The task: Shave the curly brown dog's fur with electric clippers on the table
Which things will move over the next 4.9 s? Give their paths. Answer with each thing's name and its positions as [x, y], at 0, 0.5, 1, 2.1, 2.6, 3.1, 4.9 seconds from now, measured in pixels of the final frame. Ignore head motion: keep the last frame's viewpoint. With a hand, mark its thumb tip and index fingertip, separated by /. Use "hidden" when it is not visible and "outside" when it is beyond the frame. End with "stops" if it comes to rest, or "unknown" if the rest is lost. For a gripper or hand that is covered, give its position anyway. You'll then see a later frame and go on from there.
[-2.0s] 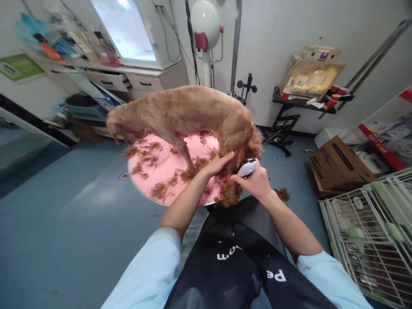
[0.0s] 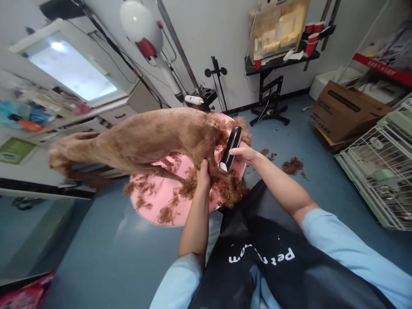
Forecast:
white and black electric clippers: [231, 149] [236, 157] [239, 162] [251, 167] [249, 172] [251, 182] [261, 192]
brown dog: [151, 139] [150, 138] [143, 143] [147, 136] [143, 136] [145, 135] [137, 139]
left hand: [204, 158]/[209, 159] [199, 158]/[210, 163] [197, 160]/[212, 159] [198, 157]/[211, 165] [198, 155]/[211, 163] [204, 152]/[225, 158] [206, 144]/[213, 155]
right hand: [229, 152]/[230, 147] [233, 159]/[232, 153] [234, 167]/[235, 158] [238, 172]/[238, 169] [235, 179]/[238, 172] [239, 185]/[244, 179] [254, 197]/[258, 176]

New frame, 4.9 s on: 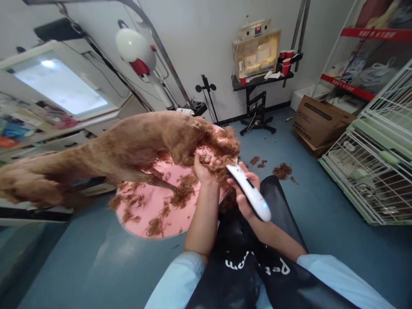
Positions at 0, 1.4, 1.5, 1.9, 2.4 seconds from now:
white and black electric clippers: [248, 191] [256, 170] [253, 171] [258, 170] [262, 157]
right hand: [242, 195]/[246, 178] [236, 173]/[242, 167] [235, 174]/[241, 168] [245, 171]/[246, 167] [252, 155]/[252, 157]

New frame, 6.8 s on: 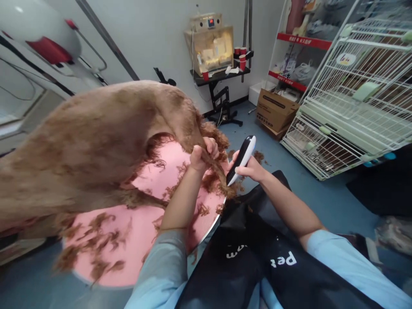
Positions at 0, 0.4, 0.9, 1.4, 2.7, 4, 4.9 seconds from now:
white and black electric clippers: [241, 160] [240, 161] [243, 166] [246, 168] [254, 183] [247, 191] [249, 215]
brown dog: [97, 146] [92, 144] [90, 153] [91, 154] [91, 160] [89, 160] [94, 155]
left hand: [196, 145]/[208, 153] [174, 133]/[197, 153] [179, 129]/[195, 154] [191, 128]/[199, 154] [166, 138]/[195, 152] stops
right hand: [233, 171]/[233, 160] [231, 171]/[233, 164] [225, 178]/[230, 171] [222, 181]/[228, 172] [246, 191]/[250, 176] [237, 202]/[241, 186] [230, 220]/[246, 202]

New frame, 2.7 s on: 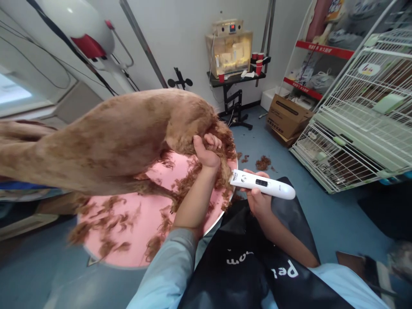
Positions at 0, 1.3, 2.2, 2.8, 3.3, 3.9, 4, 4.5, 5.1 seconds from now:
white and black electric clippers: [263, 184] [256, 189] [256, 214] [244, 206] [237, 188] [271, 182] [268, 197] [252, 201] [255, 189]
brown dog: [119, 142] [117, 142] [122, 138] [137, 139] [150, 132] [162, 134] [159, 133] [154, 134] [146, 137]
left hand: [183, 130]/[208, 147] [183, 130]/[207, 147] [183, 131]/[207, 146] [190, 135]/[214, 150] [196, 130]/[216, 144] [243, 144]/[245, 155] [245, 142]/[245, 158] [244, 135]/[245, 143] [245, 131]/[241, 143]
right hand: [254, 190]/[259, 177] [245, 199]/[250, 184] [236, 216]/[253, 201] [224, 205]/[240, 194] [223, 198]/[224, 183] [260, 182]/[259, 175] [253, 194]/[260, 182] [235, 193]/[251, 183] [242, 197]/[260, 175]

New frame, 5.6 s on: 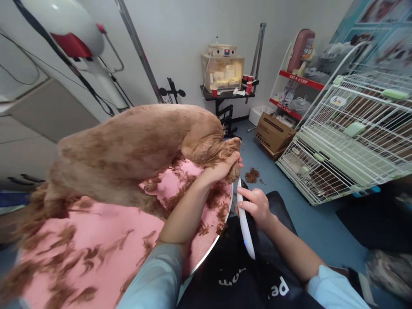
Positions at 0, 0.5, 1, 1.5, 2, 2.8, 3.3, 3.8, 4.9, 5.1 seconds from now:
white and black electric clippers: [245, 220] [258, 202] [271, 173] [267, 199] [246, 218] [243, 214] [236, 205] [235, 215] [247, 213] [246, 227]
brown dog: [132, 150] [128, 152] [125, 150] [124, 149] [123, 145] [122, 149] [119, 150] [118, 151] stops
left hand: [241, 150]/[240, 159] [240, 152]/[238, 159] [239, 152]/[239, 161] [242, 150]/[242, 160] [242, 148]/[244, 158] [240, 148]/[244, 156] [242, 149]/[244, 158] [240, 147]/[244, 157] [243, 161]/[243, 160] [245, 164]/[246, 154]
right hand: [239, 206]/[235, 205] [242, 195]/[242, 187] [252, 184]/[251, 169] [240, 196]/[242, 183] [233, 209]/[243, 204] [239, 202]/[246, 197] [234, 198]/[234, 190] [230, 208]/[230, 201] [232, 208]/[230, 194] [236, 214]/[241, 208]

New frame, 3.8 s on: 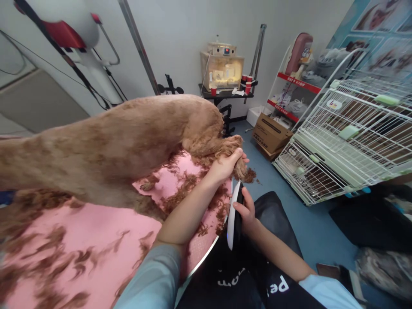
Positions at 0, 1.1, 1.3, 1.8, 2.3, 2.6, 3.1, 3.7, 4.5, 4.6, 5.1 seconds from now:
white and black electric clippers: [235, 215] [248, 214] [247, 228] [242, 221] [256, 209] [267, 199] [268, 210] [256, 216] [245, 205] [244, 204] [247, 208]
left hand: [242, 147]/[245, 157] [244, 161]/[244, 160] [246, 164]/[247, 154] [247, 161]/[249, 153] [247, 160]/[248, 158] [246, 160]/[245, 163] [247, 159]/[245, 157] [249, 155]/[244, 158] [247, 154]/[244, 153] stops
right hand: [230, 208]/[230, 201] [233, 208]/[231, 194] [236, 215]/[242, 209] [234, 213]/[240, 207] unknown

